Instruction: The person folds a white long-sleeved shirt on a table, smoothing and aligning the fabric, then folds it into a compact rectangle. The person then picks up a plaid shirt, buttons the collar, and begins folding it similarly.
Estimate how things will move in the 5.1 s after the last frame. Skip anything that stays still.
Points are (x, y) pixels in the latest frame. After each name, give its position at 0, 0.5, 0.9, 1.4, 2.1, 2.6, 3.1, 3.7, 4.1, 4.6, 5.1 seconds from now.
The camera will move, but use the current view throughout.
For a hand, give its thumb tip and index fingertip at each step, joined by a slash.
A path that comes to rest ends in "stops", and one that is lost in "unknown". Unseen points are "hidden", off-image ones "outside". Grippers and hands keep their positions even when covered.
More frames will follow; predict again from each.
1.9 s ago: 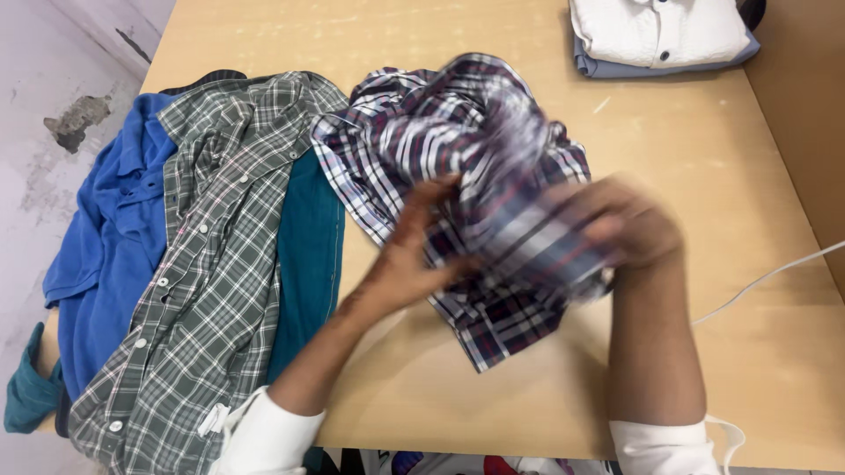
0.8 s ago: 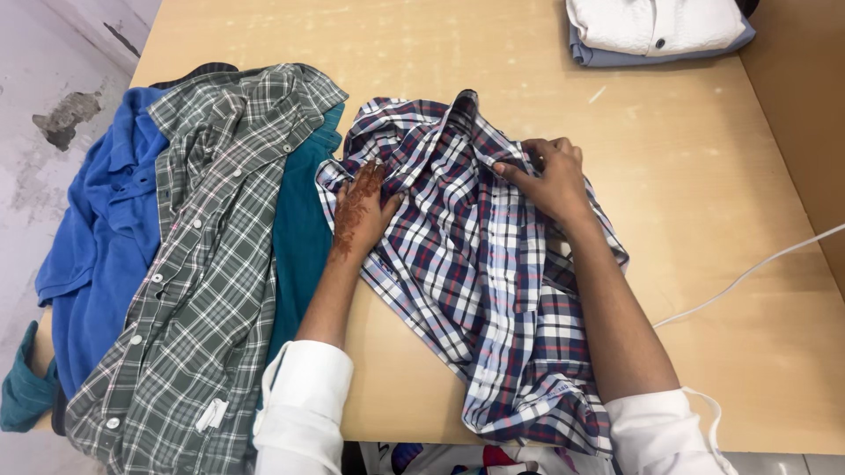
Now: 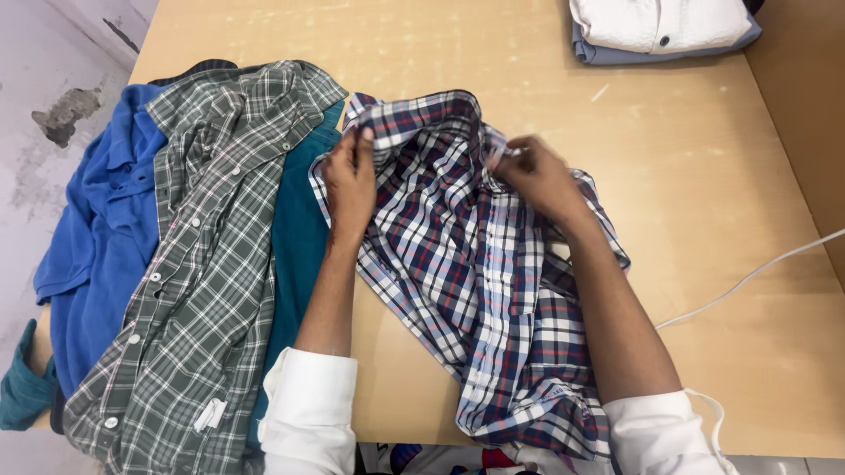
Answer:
navy, red and white plaid shirt: (475, 264) (502, 240) (517, 246) (517, 249) (514, 263) (508, 269) (504, 273) (499, 267) (498, 270) (512, 266) (508, 269)
left hand: (369, 134)/(366, 146) (359, 106)/(349, 96) (371, 127)/(384, 120) (384, 116)/(363, 118) (512, 152)/(501, 142) (517, 178)/(501, 152) (516, 199)/(485, 132) (439, 113)/(447, 127) (460, 127)/(462, 136) (490, 155)/(486, 157) (510, 161)/(510, 168)
right hand: (491, 169)/(508, 155) (658, 95)/(651, 109) (650, 104)/(647, 80) (661, 112)/(680, 105) (552, 140)/(556, 114) (541, 125)/(551, 105) (489, 155)/(497, 142) (469, 181)/(493, 159) (472, 187)/(485, 167) (558, 143)/(556, 130) (528, 149)/(533, 138)

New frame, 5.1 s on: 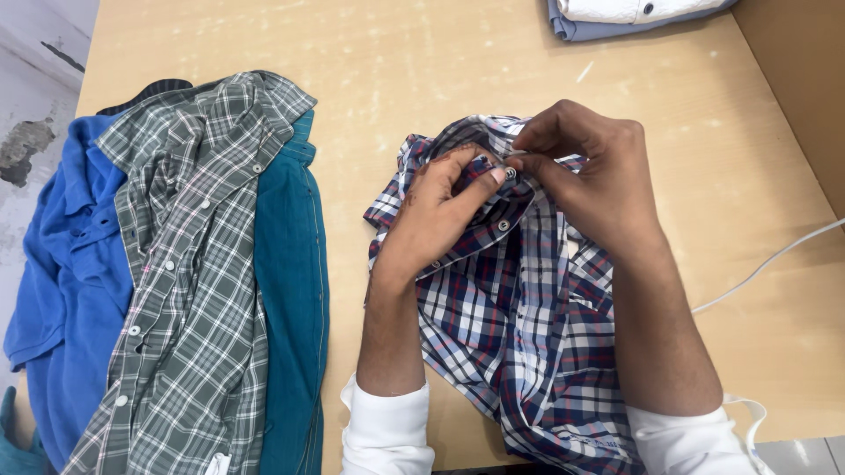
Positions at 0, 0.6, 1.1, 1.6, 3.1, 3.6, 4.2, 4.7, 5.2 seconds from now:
left hand: (500, 172)/(501, 177) (491, 160)/(497, 174) (494, 162)/(480, 102) (519, 162)/(506, 119) (485, 143)/(487, 138) (430, 124)/(429, 116) (481, 150)/(476, 132) (483, 167)/(481, 148) (512, 167)/(507, 151)
right hand: (518, 157)/(523, 146) (510, 170)/(516, 146) (510, 160)/(513, 137) (523, 136)/(522, 122) (509, 137)/(509, 100) (486, 183)/(497, 167) (493, 152)/(502, 109) (506, 163)/(501, 147) (518, 154)/(520, 156)

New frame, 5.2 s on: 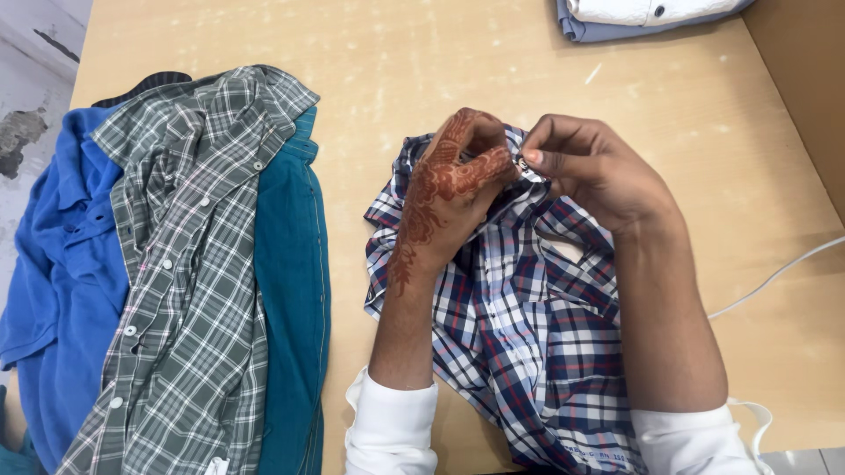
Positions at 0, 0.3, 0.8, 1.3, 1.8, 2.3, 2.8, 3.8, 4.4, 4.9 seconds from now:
navy, red and white plaid shirt: (512, 290) (510, 291) (506, 286) (516, 274) (515, 267) (509, 277) stops
left hand: (521, 169)/(516, 153) (492, 152)/(489, 143) (462, 137)/(441, 86) (498, 148)/(489, 143) (455, 137)/(439, 127) (508, 169)/(514, 150) (498, 155)/(498, 137) (493, 159)/(477, 109) (509, 168)/(508, 130) (476, 158)/(469, 101)
right hand: (527, 156)/(529, 158) (515, 140)/(516, 141) (505, 160)/(510, 166) (600, 87)/(587, 88) (552, 117)/(547, 113) (533, 124)/(548, 122) (518, 144)/(517, 127) (512, 168)/(507, 144) (519, 153)/(519, 140) (519, 165)/(511, 157)

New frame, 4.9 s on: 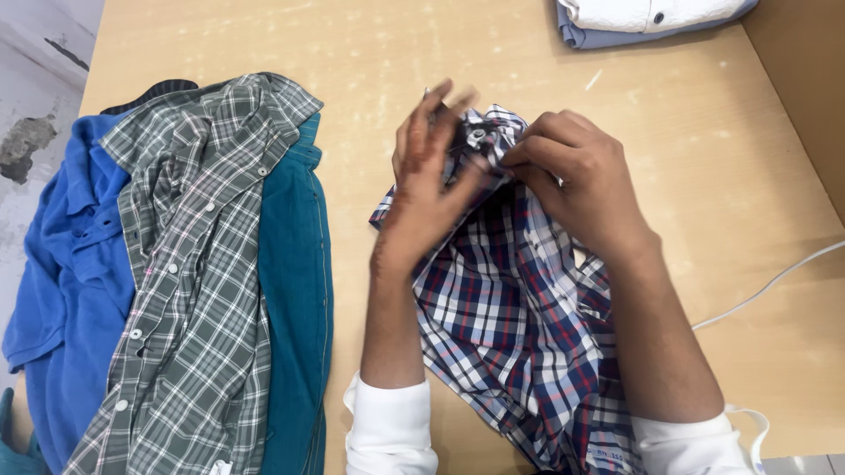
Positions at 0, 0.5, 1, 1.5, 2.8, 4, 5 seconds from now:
navy, red and white plaid shirt: (507, 282) (504, 281) (505, 276) (502, 271) (509, 276) (505, 274) (493, 272)
left hand: (476, 162)/(468, 105) (437, 142)/(430, 126) (430, 156)/(410, 142) (411, 179)/(413, 167) (473, 180)/(480, 159) (494, 172)/(497, 158) (451, 151)/(436, 92)
right hand: (518, 169)/(510, 161) (517, 182)/(515, 163) (526, 148)/(519, 142) (539, 162)/(537, 147) (538, 136)/(534, 149) (510, 163)/(518, 144) (466, 134)/(459, 114)

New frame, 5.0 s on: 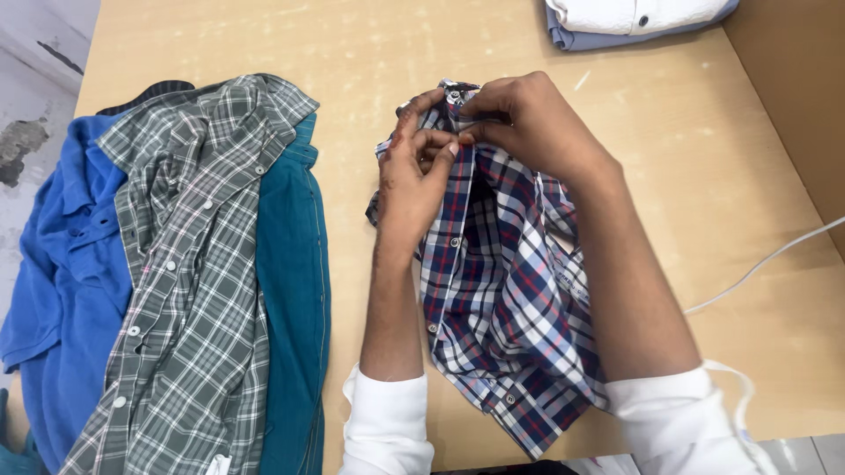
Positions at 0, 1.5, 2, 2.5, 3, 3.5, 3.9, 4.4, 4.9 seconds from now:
navy, red and white plaid shirt: (496, 269) (507, 264) (503, 266) (507, 268) (511, 262) (509, 254) stops
left hand: (456, 150)/(441, 92) (470, 147)/(476, 119) (447, 134)/(449, 120) (460, 250)/(426, 209) (434, 167)/(421, 144) (482, 181)/(478, 151) (490, 178)/(491, 149) (486, 163)/(481, 150) (480, 165)/(476, 160)
right hand: (471, 133)/(464, 113) (493, 131)/(490, 125) (502, 198)/(510, 167) (536, 216)/(547, 201) (530, 159)/(528, 168) (503, 152)/(513, 150) (505, 146)/(516, 133) (503, 157)/(503, 138) (493, 173)/(496, 144)

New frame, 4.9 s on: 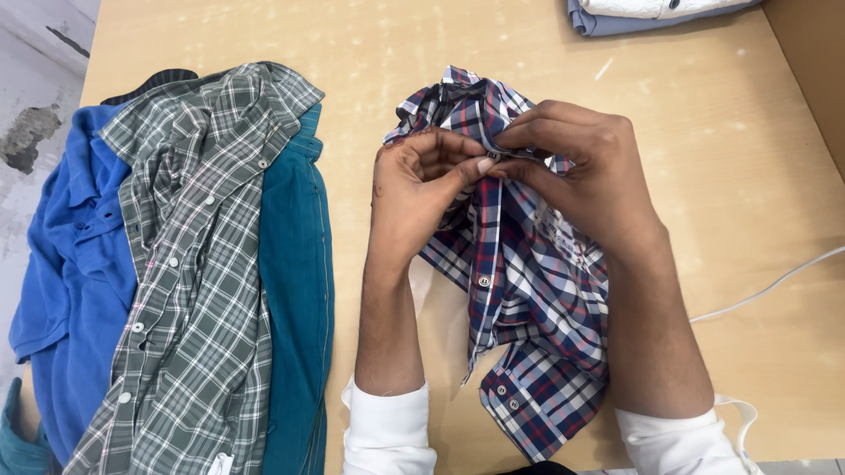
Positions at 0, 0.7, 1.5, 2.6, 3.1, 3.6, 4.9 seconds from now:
navy, red and white plaid shirt: (518, 256) (519, 256) (523, 260) (548, 234) (526, 240) (525, 244) (514, 258)
left hand: (483, 160)/(479, 154) (488, 157)/(491, 115) (471, 150)/(463, 138) (541, 191)/(556, 161) (458, 159)/(441, 149) (478, 154)/(476, 142) (479, 146)/(466, 111)
right hand: (497, 169)/(500, 139) (508, 160)/(503, 135) (500, 165)/(501, 149) (669, 40)/(673, 40) (586, 93)/(602, 94) (554, 98)/(570, 98) (491, 155)/(494, 125)

